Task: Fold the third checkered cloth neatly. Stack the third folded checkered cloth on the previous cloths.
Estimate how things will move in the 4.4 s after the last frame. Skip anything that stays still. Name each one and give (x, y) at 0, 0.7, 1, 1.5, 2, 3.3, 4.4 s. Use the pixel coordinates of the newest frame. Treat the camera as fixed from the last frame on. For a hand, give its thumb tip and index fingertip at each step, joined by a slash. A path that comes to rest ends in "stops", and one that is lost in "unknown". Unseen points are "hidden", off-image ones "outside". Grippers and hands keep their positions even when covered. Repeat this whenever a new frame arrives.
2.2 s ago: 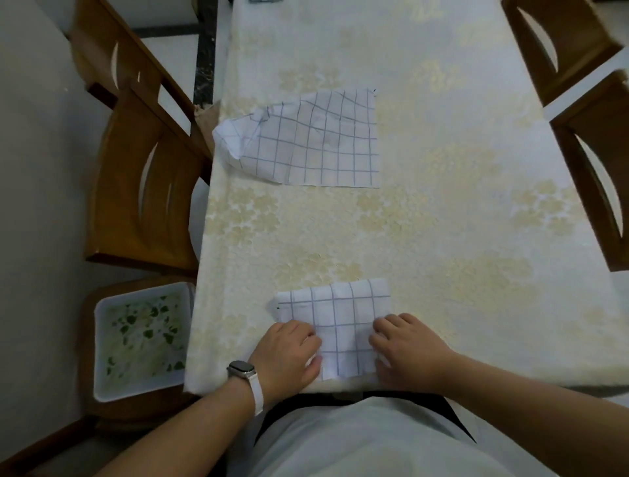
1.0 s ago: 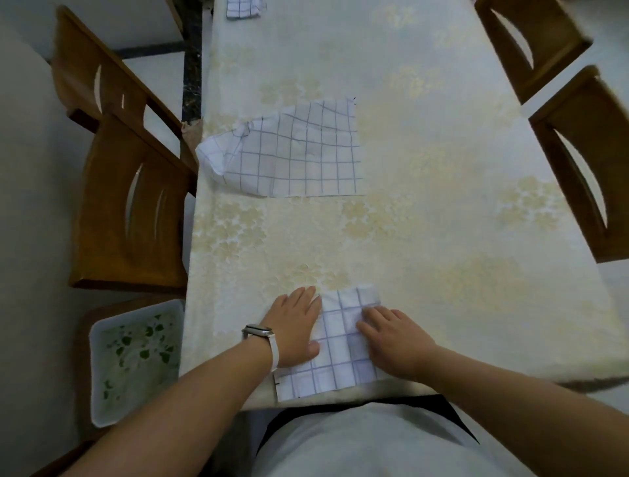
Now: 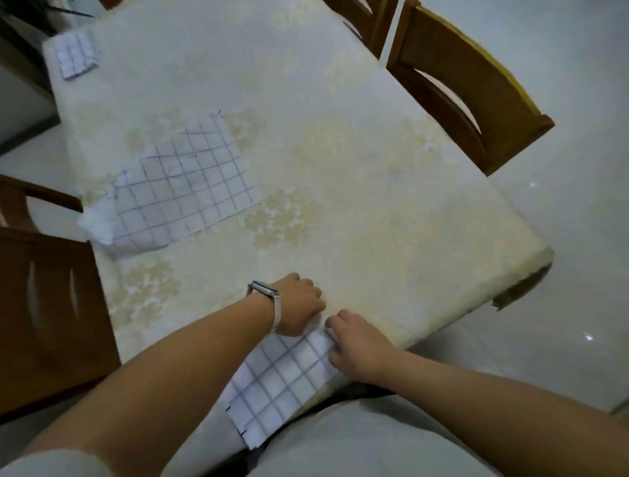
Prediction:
white checkered cloth: (280, 379) (277, 358) (261, 365) (270, 353) (268, 362) (271, 368) (349, 346)
left hand: (310, 316)/(311, 311) (276, 290)/(277, 293) (225, 358)/(227, 355) (230, 381)/(235, 375) (246, 363)/(249, 356) (240, 345)/(238, 348) (309, 342)/(315, 334)
right hand: (333, 348)/(333, 334) (312, 326)/(324, 328) (275, 381)/(282, 373) (294, 410)/(292, 401) (289, 387)/(293, 376) (307, 344)/(312, 351) (386, 342)/(379, 335)

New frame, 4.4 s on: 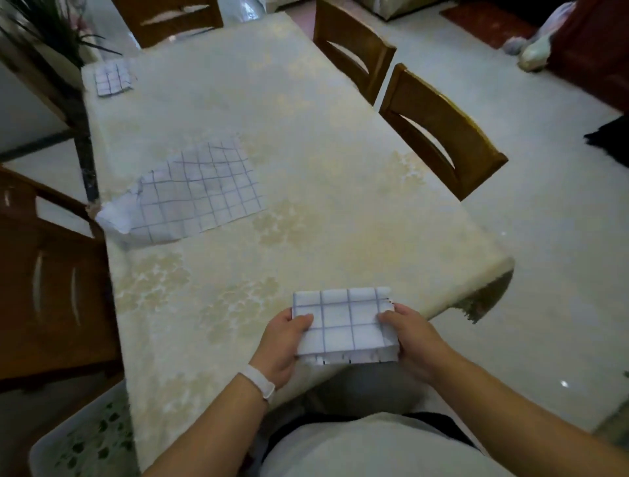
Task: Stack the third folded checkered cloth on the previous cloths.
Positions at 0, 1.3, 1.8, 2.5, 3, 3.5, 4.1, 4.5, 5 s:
white checkered cloth: (344, 324) outside outside (606, 107) (594, 53) (512, 21) outside outside outside
left hand: (309, 319)/(314, 314) (628, 280)/outside (625, 172)/outside (575, 101)/(578, 99) (572, 48)/(563, 53) (491, 21)/(490, 21) outside outside outside
right hand: (377, 319)/(370, 315) outside outside outside/(624, 101) (617, 49)/(611, 47) (533, 15)/(529, 15) outside outside outside

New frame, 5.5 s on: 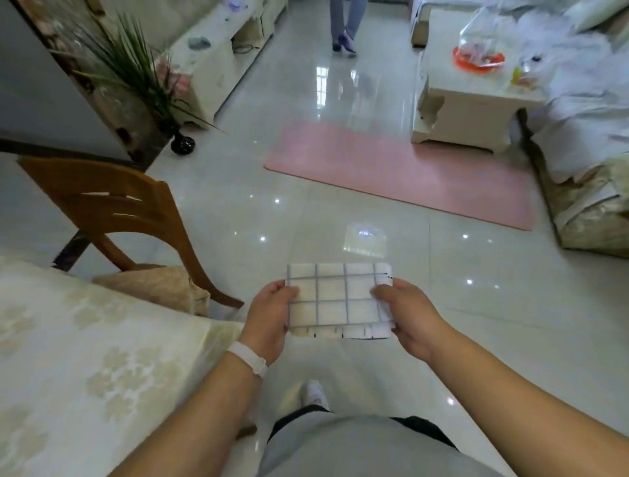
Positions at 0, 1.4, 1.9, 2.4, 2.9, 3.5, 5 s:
white checkered cloth: (340, 299) (211, 91) (126, 66) (60, 64) (0, 57) outside outside
left hand: (297, 291)/(301, 285) (189, 106)/(190, 102) (114, 85)/(115, 84) (51, 89)/(48, 86) outside outside outside
right hand: (373, 293)/(367, 289) (232, 100)/(227, 100) (150, 73)/(145, 72) (80, 68)/(76, 71) (17, 63)/(14, 66) outside outside

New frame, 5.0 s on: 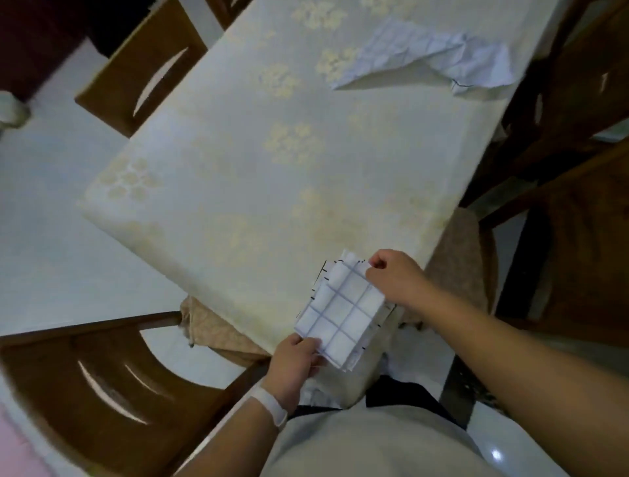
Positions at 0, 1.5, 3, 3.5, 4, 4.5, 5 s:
left hand: (319, 345)/(319, 345) (215, 387)/(219, 386) outside outside outside outside outside
right hand: (368, 269)/(370, 271) (270, 319)/(262, 310) outside outside outside outside outside

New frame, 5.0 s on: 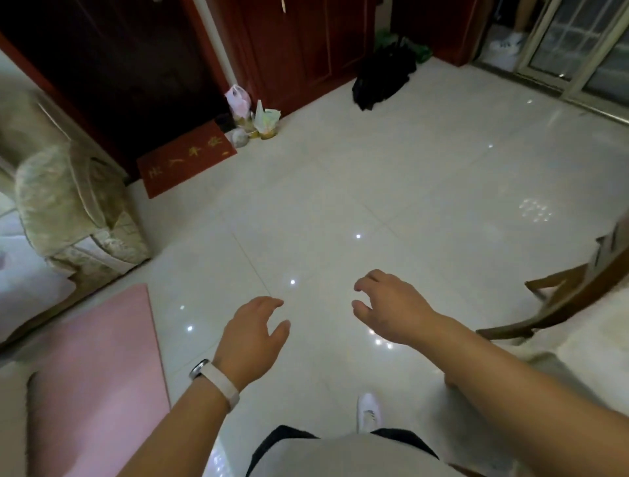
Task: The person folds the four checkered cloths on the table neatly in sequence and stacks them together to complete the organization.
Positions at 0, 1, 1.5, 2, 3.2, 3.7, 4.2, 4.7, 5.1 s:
left hand: (286, 319)/(280, 299) (285, 139)/(290, 135) (351, 92)/(354, 94) (439, 57)/(443, 57) outside outside outside outside outside
right hand: (353, 298)/(354, 283) (322, 142)/(330, 141) (389, 102)/(394, 104) (477, 65)/(483, 71) (571, 2)/(578, 11) outside outside outside outside

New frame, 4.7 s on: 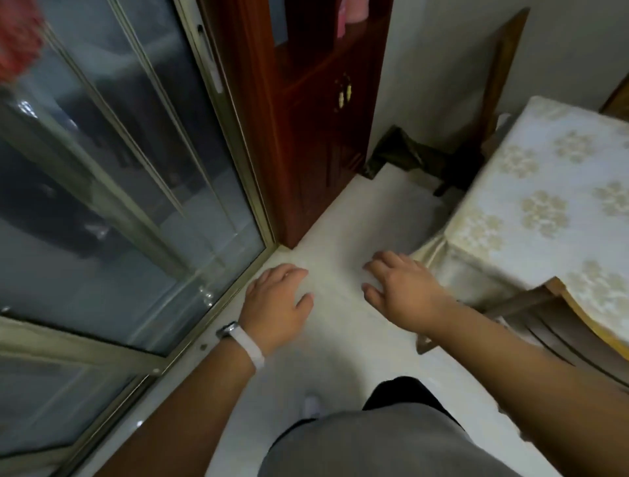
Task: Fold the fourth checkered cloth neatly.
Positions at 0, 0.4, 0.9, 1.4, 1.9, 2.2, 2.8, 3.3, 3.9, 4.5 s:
left hand: (309, 292)/(305, 270) (307, 234)/(307, 223) (343, 139)/(339, 145) (395, 113)/(391, 121) (422, 82)/(425, 89) (445, 77)/(453, 80) (514, 88)/(515, 96) (601, 101)/(604, 109) outside outside
right hand: (364, 286)/(368, 271) (347, 241)/(351, 231) (371, 158)/(373, 159) (418, 135)/(424, 138) (438, 93)/(447, 99) (459, 89)/(467, 100) (539, 119)/(544, 130) (620, 136)/(627, 149) outside outside

